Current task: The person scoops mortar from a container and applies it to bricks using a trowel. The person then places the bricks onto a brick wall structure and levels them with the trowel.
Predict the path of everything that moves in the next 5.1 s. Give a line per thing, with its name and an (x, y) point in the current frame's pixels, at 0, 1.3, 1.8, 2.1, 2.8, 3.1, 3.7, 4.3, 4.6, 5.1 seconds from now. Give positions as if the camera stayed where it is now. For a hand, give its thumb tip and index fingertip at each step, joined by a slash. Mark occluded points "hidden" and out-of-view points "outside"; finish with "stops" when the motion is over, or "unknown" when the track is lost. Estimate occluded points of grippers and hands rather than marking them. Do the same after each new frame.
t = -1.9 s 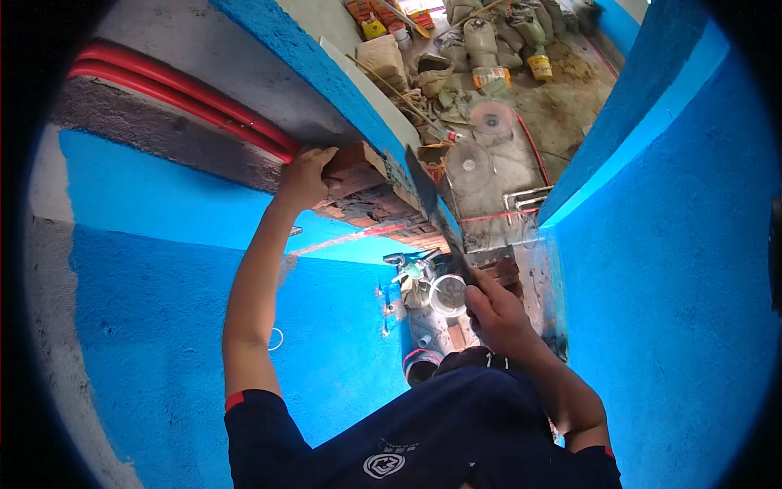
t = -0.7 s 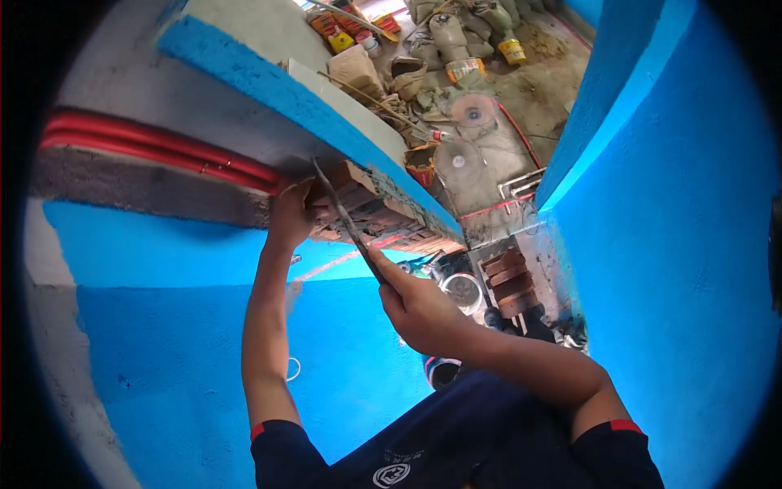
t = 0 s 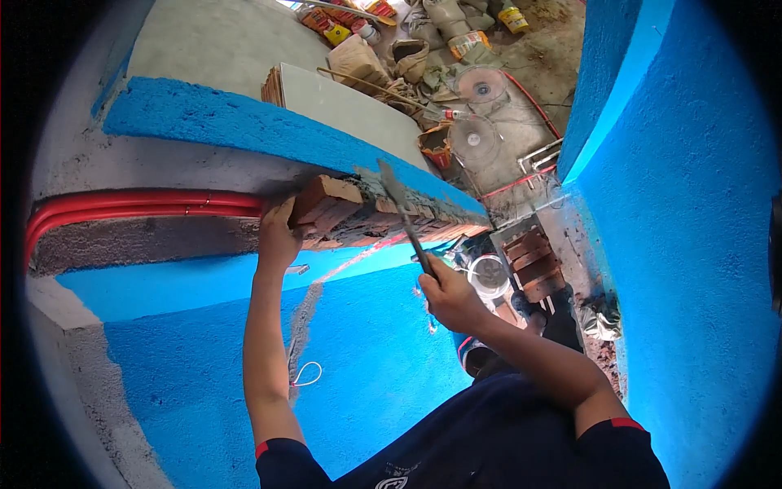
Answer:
metal brick trowel: (406, 220) (538, 272) (457, 275) (370, 251) (360, 245) (370, 255) (350, 246) (352, 240) (355, 245) (355, 247)
broken red brick: (328, 200) (325, 193) (309, 302) (425, 385) (469, 425) (462, 424) (463, 434) (457, 432) stops
left hand: (306, 226)/(295, 191) (307, 213)/(300, 179) (316, 335)/(285, 313) (422, 395)/(413, 392) (471, 436)/(458, 432) (466, 434)/(451, 429) (468, 445)/(454, 442) (464, 443)/(449, 441) stops
right hand: (423, 275)/(423, 276) (545, 308)/(541, 306) (493, 324)/(488, 327) (417, 285)/(421, 301) (400, 276)/(407, 287) (414, 292)/(425, 304) (386, 294)/(397, 302) (386, 298)/(397, 308) (386, 298)/(397, 307) (390, 289)/(403, 298)

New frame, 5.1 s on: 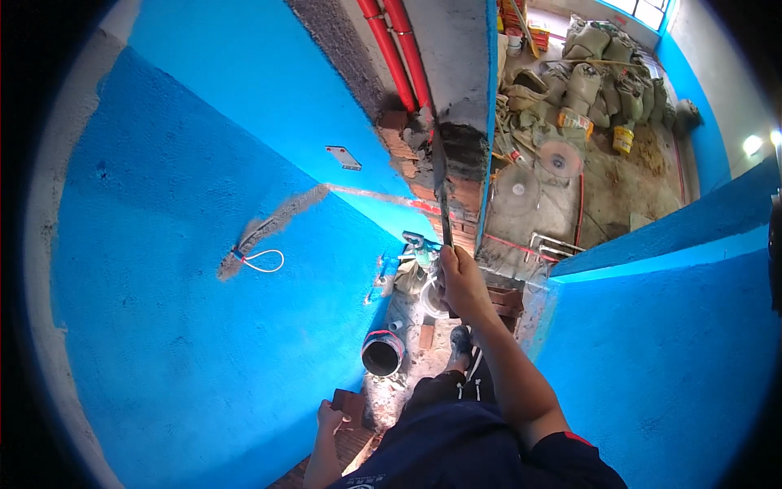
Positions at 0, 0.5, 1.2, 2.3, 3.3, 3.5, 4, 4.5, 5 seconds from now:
metal brick trowel: (442, 193) (447, 195) (469, 268) (544, 377) (527, 360) (524, 341) (509, 221) (549, 211) (478, 270)
broken red brick: (348, 406) (353, 403) (354, 398) (451, 121) (450, 126) (457, 126) (452, 129) (459, 121) (453, 350)
left hand: (349, 418)/(335, 406) (354, 416)/(339, 405) (353, 410)/(341, 401) (432, 135)/(449, 106) (431, 140)/(451, 107) (428, 138)/(449, 107) (422, 136)/(446, 110) (435, 126)/(455, 101) (441, 364)/(445, 337)
right hand: (442, 250)/(443, 266) (455, 245)/(455, 264) (488, 320)/(489, 335) (532, 407)/(527, 418) (518, 391)/(513, 400) (516, 373)/(510, 379) (506, 299)/(493, 298) (522, 298)/(521, 305) (471, 372)/(485, 332)

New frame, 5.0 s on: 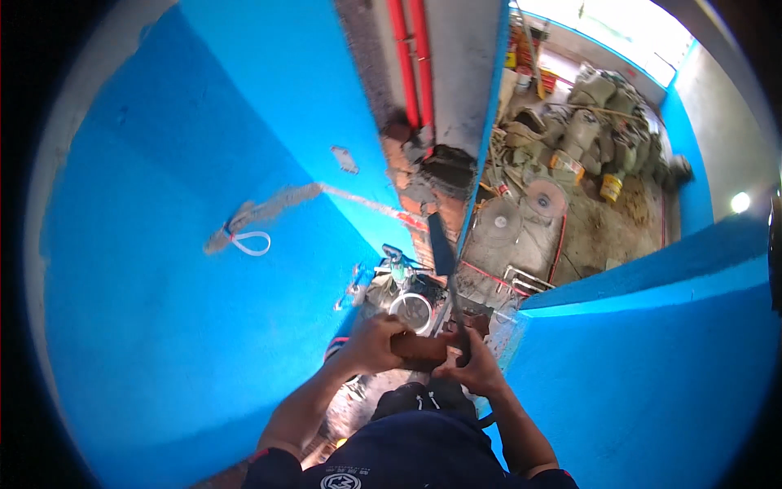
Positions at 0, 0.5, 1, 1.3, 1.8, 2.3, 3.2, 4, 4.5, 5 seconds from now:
metal brick trowel: (450, 279) (372, 334) (364, 468) (383, 470) (394, 452) (392, 463) (366, 480) (378, 455) (383, 456) (368, 470)
broken red brick: (418, 350) (381, 393) (417, 483) outside (488, 466) (456, 483) outside outside outside outside
left hand: (405, 360)/(412, 335) (368, 409)/(369, 406) (410, 483)/(412, 478) outside (482, 463)/(488, 463) (456, 485)/(457, 481) outside outside outside outside
right hand: (433, 372)/(450, 338) (398, 403)/(399, 376) (385, 464)/(396, 458) (387, 461)/(395, 453) (393, 449)/(395, 444) (382, 454)/(386, 443) (374, 470)/(368, 469) (378, 447)/(383, 445) (382, 450)/(390, 446) (365, 460)/(374, 453)

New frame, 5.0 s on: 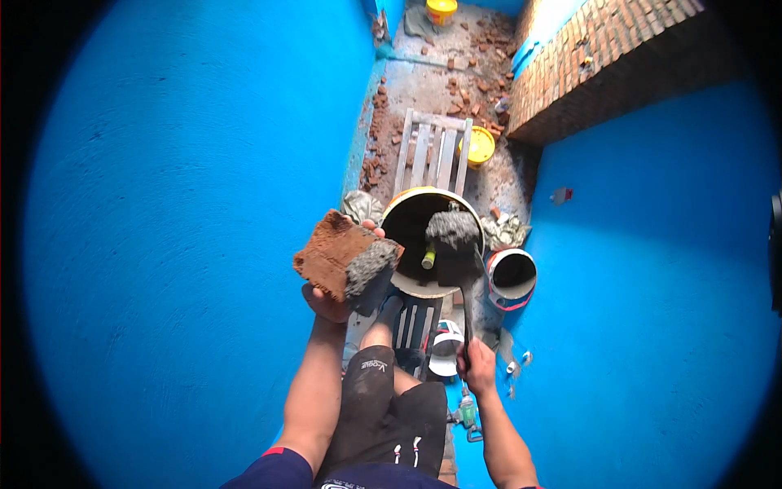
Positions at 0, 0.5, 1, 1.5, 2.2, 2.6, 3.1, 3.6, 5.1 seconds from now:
metal brick trowel: (464, 284) (464, 348) (484, 343) (503, 356) (470, 265) (451, 244) (438, 244) (499, 327) (470, 250)
broken red brick: (346, 259) (425, 268) (423, 276) (442, 240) (334, 248) (356, 301) (369, 306) (417, 347) (361, 317)
left hand: (317, 291)/(351, 217) (381, 320)/(416, 253) (368, 307)/(416, 255) (411, 305)/(446, 228) (286, 273)/(355, 203) (316, 298)/(380, 281) (338, 302)/(395, 287) (374, 335)/(446, 316) (323, 296)/(401, 298)
right hand: (474, 340)/(460, 354) (453, 396)/(467, 384) (469, 398)/(481, 386) (501, 415)/(516, 405) (478, 322)/(481, 325) (456, 252)/(461, 263) (457, 272)/(457, 288) (535, 356)/(534, 361) (491, 291)/(490, 303)

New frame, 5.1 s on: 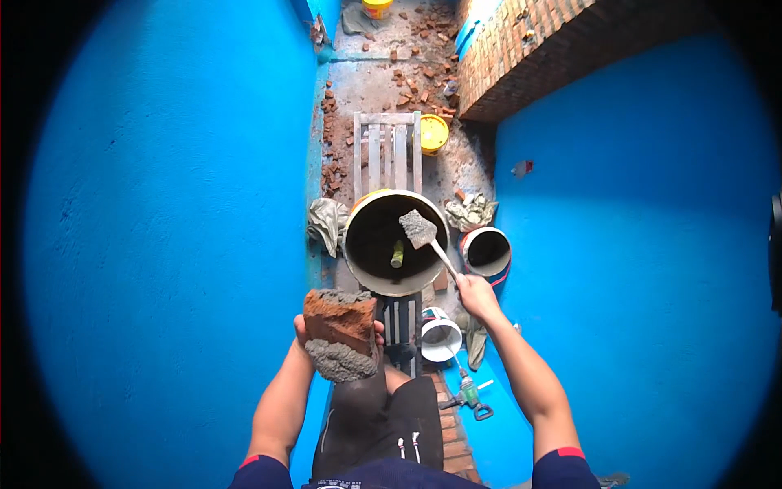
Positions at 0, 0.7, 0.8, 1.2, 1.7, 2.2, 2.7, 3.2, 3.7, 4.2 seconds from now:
metal brick trowel: (434, 244) (395, 238) (405, 241) (468, 310) (499, 328) (488, 290) (468, 327) (486, 323) (531, 372) (529, 473)
broken red brick: (341, 331) (341, 325) (349, 323) (396, 336) (421, 352) (403, 313) (412, 284) (427, 288) (445, 307) (607, 450)
left hand: (303, 319)/(374, 307) (308, 325)/(370, 305) (312, 320)/(374, 304) (347, 325)/(408, 300) (367, 337)/(433, 302) (362, 304)/(418, 289) (356, 292)/(406, 281) (372, 292)/(430, 278) (395, 299)/(457, 282) (601, 467)/(620, 418)
right hand: (461, 280)/(463, 291) (424, 257)/(429, 267) (436, 268)/(440, 277) (522, 336)/(525, 334) (575, 367)/(585, 360) (553, 329)/(560, 321) (540, 356)/(553, 342) (539, 367)/(548, 359) (542, 421)/(552, 415) outside

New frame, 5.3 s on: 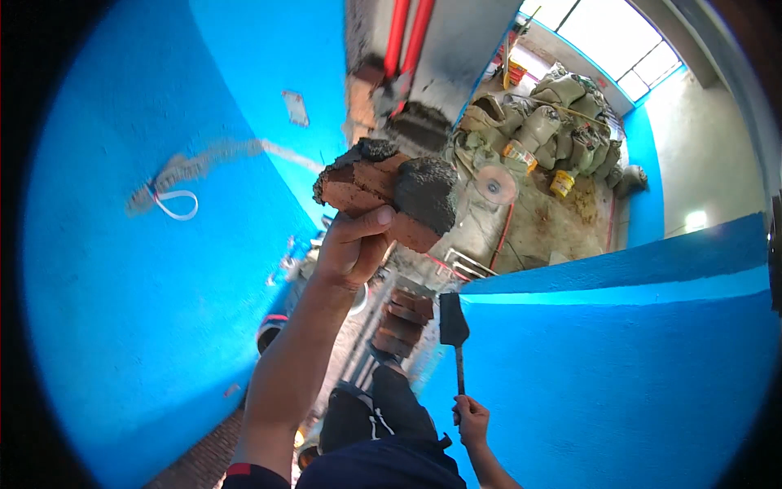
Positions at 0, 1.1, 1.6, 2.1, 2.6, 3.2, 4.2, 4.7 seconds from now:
metal brick trowel: (458, 345) (457, 233) (451, 207) (451, 208) (477, 212) (466, 206) (511, 198) (501, 168)
broken red brick: (385, 196) (418, 124) (415, 123) (427, 112) (419, 114) stops
left hand: (387, 217)/(389, 168) (422, 95)/(415, 109) (420, 89)/(411, 112) (398, 115)/(425, 84) (387, 116)/(416, 88) stops
right hand: (459, 397)/(454, 400) (457, 305)/(445, 308) (443, 284)/(429, 291) (439, 282)/(422, 283) (449, 280)/(433, 284) (437, 262)/(430, 269) (486, 254)/(470, 260) (458, 213)/(445, 225)

